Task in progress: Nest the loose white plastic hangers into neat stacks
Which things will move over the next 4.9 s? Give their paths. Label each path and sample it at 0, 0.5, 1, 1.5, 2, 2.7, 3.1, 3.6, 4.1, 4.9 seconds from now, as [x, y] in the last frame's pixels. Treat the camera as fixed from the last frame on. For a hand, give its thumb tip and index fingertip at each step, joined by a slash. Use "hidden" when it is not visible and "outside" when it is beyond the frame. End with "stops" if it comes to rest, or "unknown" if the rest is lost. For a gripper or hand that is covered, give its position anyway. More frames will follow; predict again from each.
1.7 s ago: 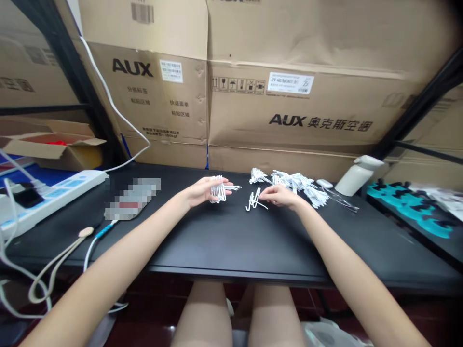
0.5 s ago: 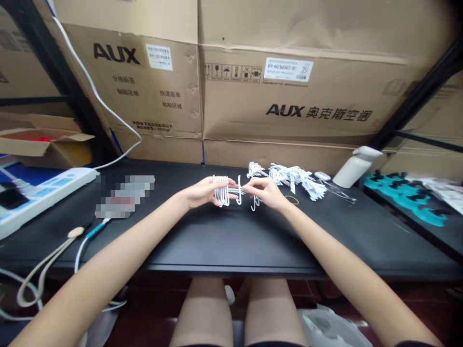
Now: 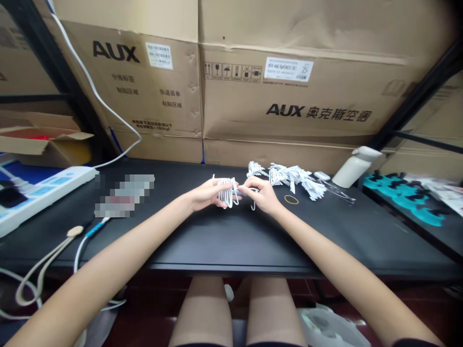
white plastic hanger: [236, 192] [235, 193] [234, 195] [237, 191] [235, 193] [239, 194] [237, 194] [239, 194] [238, 198] [243, 202]
left hand: [236, 184]/[240, 186] [238, 190]/[241, 187] [239, 191]/[241, 193] [238, 188]/[241, 188] [238, 189]/[241, 190] [239, 191]/[242, 189] [240, 190]/[241, 190] [240, 190]/[242, 191] [242, 193]/[242, 196] [242, 194]/[243, 198]

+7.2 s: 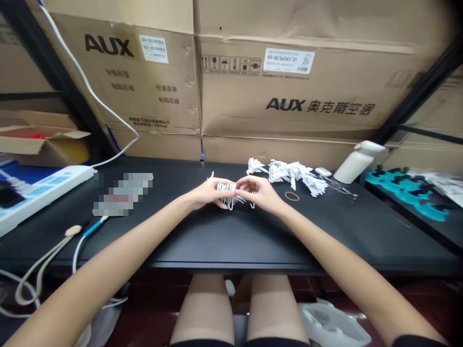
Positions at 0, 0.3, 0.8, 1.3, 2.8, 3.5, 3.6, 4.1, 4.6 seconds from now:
white plastic hanger: [233, 197] [234, 197] [230, 198] [233, 198] [248, 189] [251, 186] [250, 187] [254, 191] [244, 195]
left hand: [239, 194]/[240, 190] [238, 194]/[240, 193] [238, 193]/[239, 194] [240, 197]/[241, 194] [234, 184]/[240, 183] [231, 180]/[239, 179] [231, 180]/[239, 180] [238, 197]/[244, 190] [238, 198]/[243, 190]
right hand: [236, 194]/[237, 188] [236, 197]/[236, 187] [235, 196]/[234, 188] [239, 187]/[240, 183] [247, 176]/[253, 186] [250, 175]/[256, 182] [250, 177]/[254, 178] [252, 186]/[249, 184] [244, 188]/[252, 189]

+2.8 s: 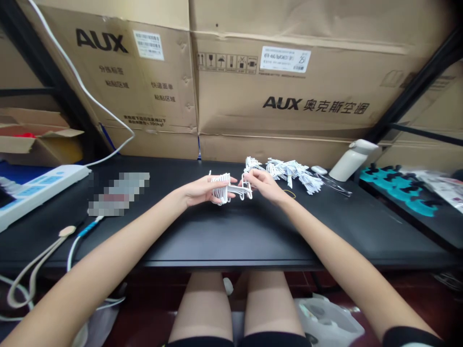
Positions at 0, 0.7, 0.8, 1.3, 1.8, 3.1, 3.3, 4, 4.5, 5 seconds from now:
stack of nested white hangers: [221, 188] [221, 185] [220, 186] [225, 194] [225, 194] [225, 196] [225, 197] [226, 192] [226, 194] [222, 189]
left hand: [231, 183]/[238, 182] [228, 178]/[236, 178] [229, 179]/[237, 178] [236, 195]/[241, 188] [235, 196]/[240, 188] [235, 200]/[236, 192] [236, 201]/[235, 196] [235, 190]/[237, 183] [232, 187]/[232, 176] [237, 185]/[234, 189]
right hand: [244, 174]/[250, 184] [247, 173]/[253, 180] [247, 175]/[251, 177] [249, 184]/[246, 183] [241, 186]/[249, 187] [230, 204]/[234, 199] [230, 204]/[232, 206] [232, 196]/[230, 198] [234, 200]/[240, 207] [232, 194]/[233, 192]

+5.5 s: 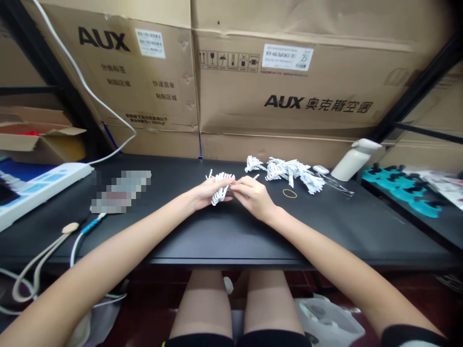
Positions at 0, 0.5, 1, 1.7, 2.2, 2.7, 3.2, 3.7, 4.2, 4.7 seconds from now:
white plastic hanger: [255, 179] [255, 179] [251, 179] [243, 177] [247, 186] [237, 186] [235, 186] [233, 193] [241, 190] [234, 188]
left hand: [236, 179]/[235, 183] [236, 182]/[237, 187] [222, 169]/[225, 174] [227, 173]/[230, 178] [225, 173]/[230, 178] [238, 186]/[241, 190] [238, 184]/[243, 191] [239, 188]/[243, 194] [236, 182]/[240, 190] [237, 182]/[240, 189]
right hand: [233, 190]/[228, 192] [232, 190]/[231, 191] [255, 181]/[260, 185] [249, 181]/[248, 185] [253, 188]/[253, 192] [240, 178]/[237, 180] [239, 184]/[240, 184] [239, 187]/[240, 187] [245, 186]/[244, 186] [240, 183]/[240, 183]

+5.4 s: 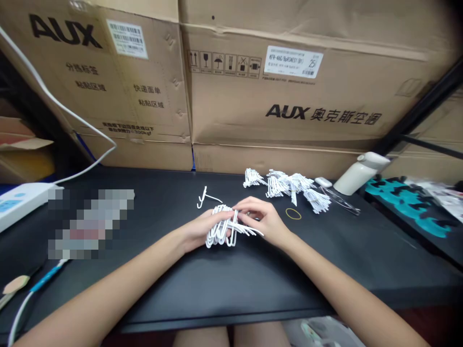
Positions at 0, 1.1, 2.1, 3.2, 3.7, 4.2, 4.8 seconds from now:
stack of nested white hangers: [221, 226] [224, 227] [227, 223] [216, 213] [214, 214] [218, 222] [232, 235]
white plastic hanger: [234, 227] [244, 233] [238, 225] [248, 218] [250, 219] [262, 216] [262, 231]
left hand: [238, 213]/[236, 222] [242, 220]/[236, 225] [241, 215]/[234, 219] [230, 201]/[227, 202] [225, 198]/[224, 200] [230, 202]/[231, 207] [248, 216]/[245, 219]
right hand: [239, 216]/[233, 211] [239, 232]/[237, 219] [238, 207]/[235, 207] [252, 196]/[250, 198] [244, 208]/[249, 215] [262, 207]/[265, 212] [258, 223]/[257, 214]

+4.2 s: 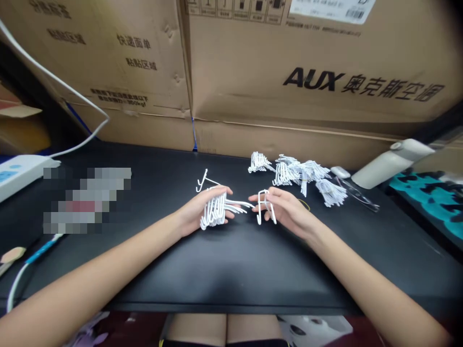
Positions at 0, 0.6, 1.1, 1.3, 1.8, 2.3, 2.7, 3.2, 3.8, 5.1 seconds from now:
stack of nested white hangers: [216, 210] [229, 225] [234, 233] [233, 234] [235, 234] [236, 235] [236, 233] [238, 236] [221, 220] [218, 220]
white plastic hanger: [265, 207] [264, 224] [257, 228] [255, 234] [248, 233] [251, 231] [258, 232] [248, 237] hidden hidden
white plastic hanger: [205, 180] [205, 180] [205, 180] [205, 180] [205, 180] [205, 180] [205, 180] [205, 180] [205, 180] [226, 184]
left hand: [229, 189]/[231, 194] [248, 207]/[246, 209] [258, 217]/[255, 217] [258, 216]/[254, 216] [257, 217]/[248, 219] [259, 219]/[251, 219] [257, 221]/[249, 216] [258, 228]/[250, 217] [241, 204]/[238, 206] [238, 204]/[235, 205]
right hand: [266, 197]/[269, 203] [260, 215]/[260, 205] [252, 221]/[253, 211] [251, 218]/[253, 216] [252, 214]/[252, 217] [254, 211]/[251, 211] [257, 213]/[253, 211] [254, 216]/[253, 216] [251, 198]/[245, 198] [222, 180]/[223, 179]

